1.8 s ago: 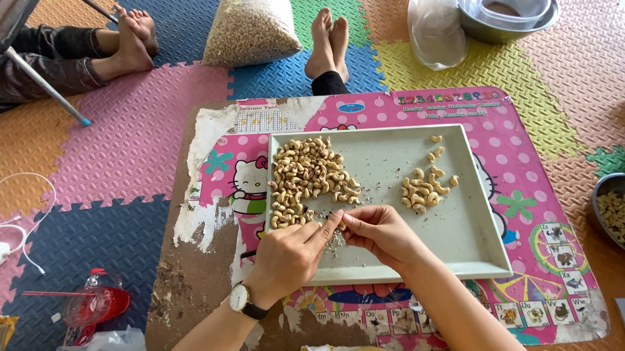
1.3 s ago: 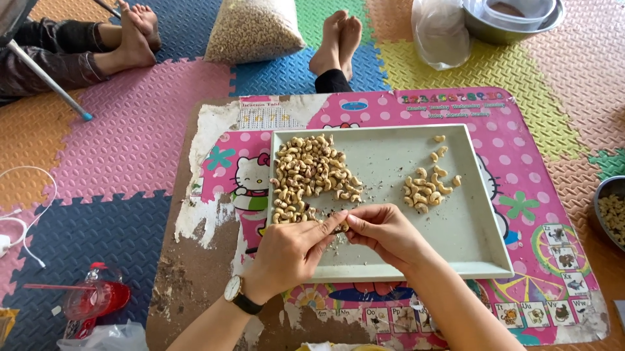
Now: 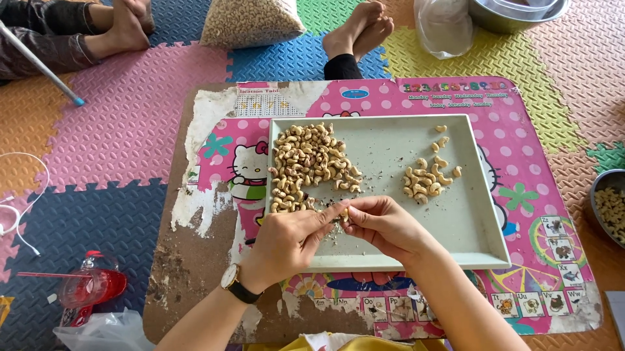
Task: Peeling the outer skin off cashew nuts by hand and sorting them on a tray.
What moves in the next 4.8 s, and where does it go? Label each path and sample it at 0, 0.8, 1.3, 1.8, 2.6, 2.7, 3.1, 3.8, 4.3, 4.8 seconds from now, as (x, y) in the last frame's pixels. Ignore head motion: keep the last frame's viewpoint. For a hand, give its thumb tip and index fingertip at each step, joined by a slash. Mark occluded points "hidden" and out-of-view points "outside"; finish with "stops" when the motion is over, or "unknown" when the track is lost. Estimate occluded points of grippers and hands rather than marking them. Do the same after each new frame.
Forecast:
small black-handled peeling knife: (327, 223) (322, 221) (326, 223) (323, 224) (312, 222) (311, 222) (323, 225) (323, 230) (315, 222) (316, 221)
cashew nut: (344, 213) (343, 211) (343, 216) (343, 216) (344, 214) (343, 214) (343, 219) (348, 225) (346, 219) (344, 218)
left hand: (331, 223)/(350, 206) (315, 229)/(342, 199) (326, 228)/(345, 203) (323, 230)/(345, 201) (319, 228)/(345, 204) (318, 228)/(345, 204) (324, 233)/(350, 205) (325, 240)/(352, 210) (322, 222)/(346, 201) (322, 225)/(346, 199)
right hand: (351, 209)/(342, 207) (353, 211)/(341, 205) (352, 212)/(342, 206) (353, 213)/(343, 206) (352, 212)/(344, 208) (353, 211)/(344, 208) (351, 216)/(344, 210) (350, 223)/(349, 216) (355, 212)/(350, 209) (353, 212)/(350, 212)

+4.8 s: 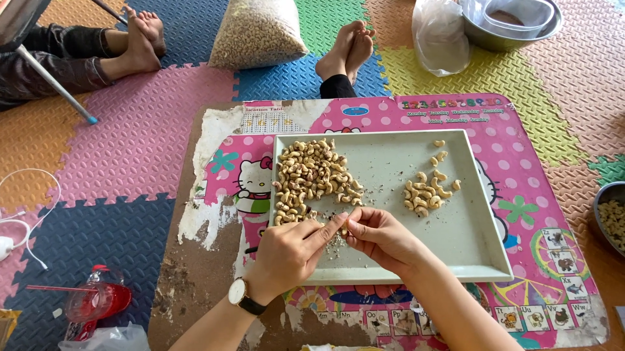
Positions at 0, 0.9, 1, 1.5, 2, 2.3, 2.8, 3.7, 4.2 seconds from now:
left hand: (322, 237)/(345, 211) (317, 230)/(340, 212) (317, 231)/(336, 210) (331, 237)/(340, 207) (324, 240)/(341, 207) (321, 237)/(340, 209) (320, 229)/(342, 209) (320, 230)/(334, 202) (322, 238)/(339, 208)
right hand: (353, 224)/(350, 224) (350, 224)/(347, 226) (348, 225)/(340, 219) (353, 221)/(344, 210) (353, 222)/(349, 215) (352, 223)/(350, 216) (351, 222)/(346, 215) (352, 228)/(349, 209) (345, 235)/(342, 218)

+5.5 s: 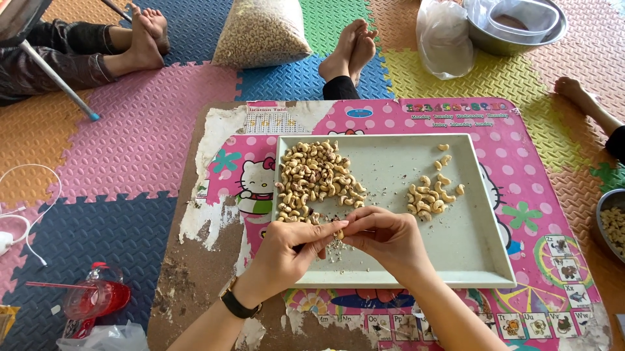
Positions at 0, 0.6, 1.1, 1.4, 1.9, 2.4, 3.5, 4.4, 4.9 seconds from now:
small black-handled peeling knife: (314, 242) (311, 232) (304, 232) (296, 219) (299, 222) (313, 221) (325, 240) (322, 238) (317, 237)
cashew nut: (339, 233) (340, 223) (338, 220) (413, 188) hidden hidden hidden hidden hidden
cashew nut: hidden hidden hidden (348, 219) (348, 219) (348, 223) (349, 230) stops
left hand: (322, 245)/(344, 226) (327, 233)/(331, 215) (321, 232)/(331, 212) (309, 218)/(311, 210) (311, 233)/(311, 227) (319, 220)/(329, 204) (333, 243)/(350, 217) (325, 247)/(347, 215) (327, 237)/(347, 217)
right hand: (347, 240)/(346, 235) (347, 236)/(347, 202) (346, 235)/(346, 204) (419, 197)/(412, 179) (361, 218)/(356, 212) (352, 223)/(349, 220) stops

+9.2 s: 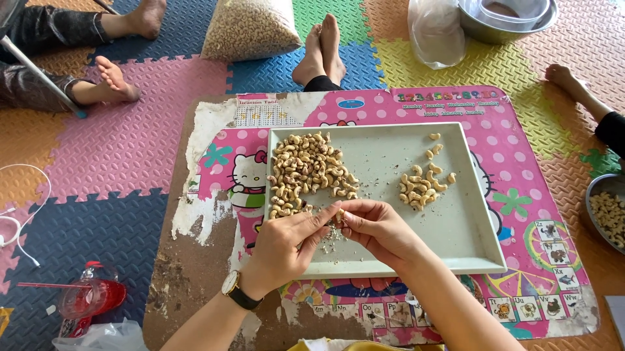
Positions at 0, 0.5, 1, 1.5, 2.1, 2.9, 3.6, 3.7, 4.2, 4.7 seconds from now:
small black-handled peeling knife: (318, 227) (316, 227) (310, 223) (313, 228) (309, 222) (303, 224) (305, 221) (307, 224) (313, 225) (296, 228)
cashew nut: (339, 216) (340, 218) (338, 220) (340, 219) (339, 218) (334, 219) (333, 213) (336, 216) (338, 216) (404, 187)
left hand: (323, 231)/(339, 204) (322, 229)/(340, 203) (316, 229)/(337, 204) (317, 231)/(339, 207) (319, 224)/(336, 205) (323, 218)/(316, 211) (321, 223)/(326, 195) (321, 225)/(327, 195) (323, 228)/(330, 200) (309, 239)/(311, 224)
right hand: (349, 218)/(338, 205) (348, 217)/(339, 207) (347, 219)/(338, 209) (347, 220)/(338, 210) (345, 218)/(335, 209) (337, 224)/(335, 215) (347, 221)/(342, 210) (344, 227)/(341, 208) (340, 231)/(340, 211) (397, 193)/(394, 176)

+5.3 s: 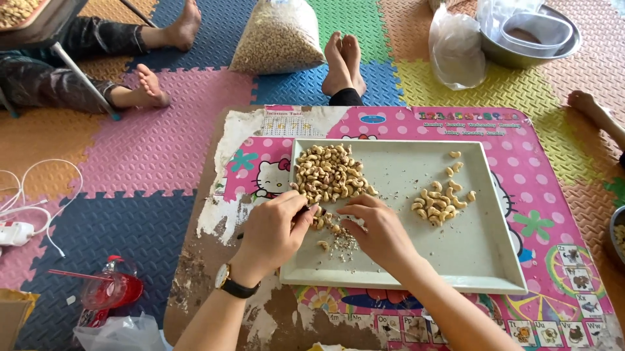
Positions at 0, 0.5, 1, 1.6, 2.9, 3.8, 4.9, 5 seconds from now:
small black-handled peeling knife: (301, 212) (313, 234) (328, 240) (338, 237) (334, 229) (331, 228) (339, 228) (340, 228)
cashew nut: (335, 228) (338, 221) (365, 218) (363, 228) (361, 230) (361, 228) (361, 219) (361, 220)
left hand: (319, 210)/(303, 221) (320, 232)/(319, 230) (349, 242)/(352, 210) (346, 244)/(365, 213) (338, 227)/(361, 209) (339, 233)/(361, 210) (345, 234)/(359, 205) (348, 235)/(361, 205)
right hand: (344, 222)/(339, 212) (345, 219)/(344, 212) (376, 218)/(364, 205) (371, 231)/(362, 219) (369, 227)/(359, 221) (369, 228)/(360, 220) (372, 227)/(367, 215) (373, 226)/(366, 214)

